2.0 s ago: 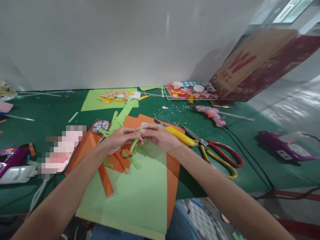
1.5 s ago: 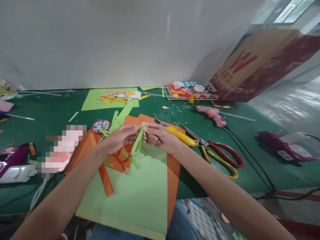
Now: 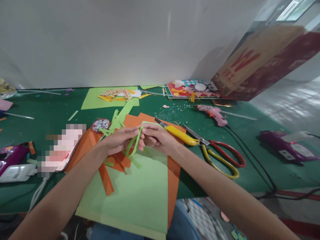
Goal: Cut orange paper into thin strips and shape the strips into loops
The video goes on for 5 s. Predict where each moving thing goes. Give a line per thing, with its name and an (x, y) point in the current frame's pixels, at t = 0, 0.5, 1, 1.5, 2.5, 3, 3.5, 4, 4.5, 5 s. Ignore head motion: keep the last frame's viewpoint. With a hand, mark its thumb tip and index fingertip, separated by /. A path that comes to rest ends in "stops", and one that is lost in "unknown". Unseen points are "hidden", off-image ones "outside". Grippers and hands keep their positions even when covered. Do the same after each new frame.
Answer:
left hand: (143, 131)/(142, 139) (143, 129)/(145, 138) (142, 125)/(143, 133) (142, 126)/(145, 130) (143, 129)/(145, 133) (144, 132)/(145, 139) (143, 130)/(144, 136) (141, 126)/(143, 133) stops
right hand: (142, 130)/(140, 133) (141, 129)/(140, 132) (145, 126)/(138, 120) (144, 127)/(137, 122) (143, 128)/(136, 125) (142, 129)/(140, 131) (143, 129)/(141, 132) (146, 127)/(138, 125) stops

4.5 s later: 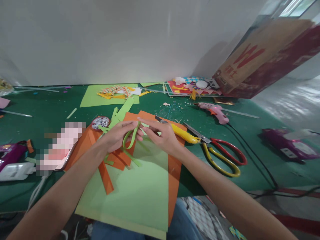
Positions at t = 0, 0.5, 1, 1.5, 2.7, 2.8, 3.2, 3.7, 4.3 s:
green paper strip: (130, 143) (130, 143) (131, 145) (134, 143) (143, 132) (144, 131) (148, 128) (150, 126) (150, 126)
left hand: (140, 122)/(141, 130) (140, 123)/(142, 132) (143, 126)/(146, 137) (144, 129)/(147, 141) (146, 132)/(146, 143) stops
right hand: (144, 128)/(136, 120) (144, 126)/(137, 121) (143, 129)/(145, 133) (146, 129)/(148, 133) (152, 120)/(156, 124) (154, 119)/(157, 123) (160, 117)/(162, 119) (164, 114)/(167, 116) (165, 114)/(167, 116)

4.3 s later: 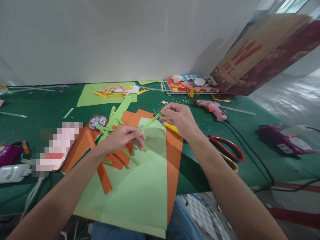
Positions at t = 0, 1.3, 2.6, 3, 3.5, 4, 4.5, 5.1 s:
green paper strip: (148, 125) (142, 119) (138, 115) (137, 116) (140, 120) (139, 127) (137, 130) (137, 130)
green paper strip: (146, 149) (146, 149) (146, 149) (146, 149) (146, 149) (146, 149) (146, 149) (139, 142)
orange paper strip: hidden hidden hidden hidden hidden hidden (112, 108) (104, 105)
left hand: (144, 133)/(145, 141) (132, 124)/(130, 136) (125, 115)/(124, 121) (125, 114)/(123, 121) (126, 117)/(124, 119) (133, 129)/(130, 131) (116, 108)/(116, 111) (107, 101)/(107, 106)
right hand: (163, 112)/(165, 114) (157, 112)/(158, 116) (152, 114)/(155, 121) (152, 115)/(156, 121) (156, 121)/(155, 125) (154, 127)/(153, 129) (136, 147)/(143, 142) (143, 149)/(145, 145)

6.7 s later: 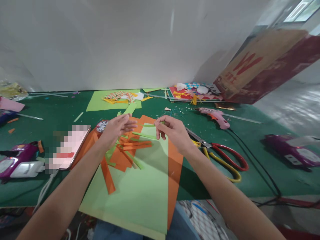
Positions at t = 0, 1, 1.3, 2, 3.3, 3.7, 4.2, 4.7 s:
green paper strip: (150, 125) (136, 139) (138, 141) (137, 138) (146, 140) (146, 152) (144, 154) (144, 158)
left hand: (131, 115)/(133, 118) (135, 122)/(129, 125) (141, 128)/(136, 129) (138, 123)/(135, 128) (145, 139)/(144, 141) (144, 136)/(143, 139) (145, 139)/(141, 143) (146, 145)/(141, 151)
right hand: (155, 123)/(156, 126) (145, 137)/(141, 139) (143, 144)/(131, 141) (136, 149)/(137, 152) (141, 136)/(149, 139) (140, 147)/(149, 147) (140, 143)/(149, 146) (145, 136)/(139, 134)

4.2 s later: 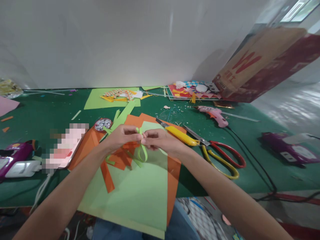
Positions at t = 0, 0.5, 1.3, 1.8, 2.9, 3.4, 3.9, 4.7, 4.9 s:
green paper strip: (143, 152) (143, 156) (146, 162) (146, 158) (146, 159) (147, 159) (147, 160) (143, 161) (143, 157)
left hand: (144, 137)/(140, 141) (146, 143)/(140, 149) (146, 144)/(145, 151) (146, 140)/(142, 147) (146, 141)/(146, 146) (145, 139)/(143, 146) (146, 140)/(143, 147) (148, 144)/(144, 151) (148, 145)/(144, 152)
right hand: (139, 141)/(148, 144) (144, 134)/(138, 132) (142, 140)/(144, 140) (144, 135)/(138, 136) (143, 137)/(137, 138) (144, 136)/(137, 136) (144, 136)/(138, 137) (145, 136)/(147, 138) (147, 133)/(149, 136)

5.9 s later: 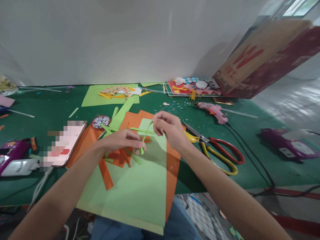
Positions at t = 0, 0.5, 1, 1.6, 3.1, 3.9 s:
green paper strip: (143, 141) (145, 138) (144, 138) (144, 139) (134, 147) (134, 148)
left hand: (146, 146)/(143, 152) (146, 147)/(139, 153) (145, 149)/(135, 155) (145, 151)/(136, 157) (143, 131)/(145, 137) (145, 132)/(145, 138)
right hand: (154, 121)/(155, 123) (156, 120)/(156, 122) (155, 118)/(157, 121) (154, 116)/(156, 120) (145, 129)/(136, 128) (145, 129)/(135, 128)

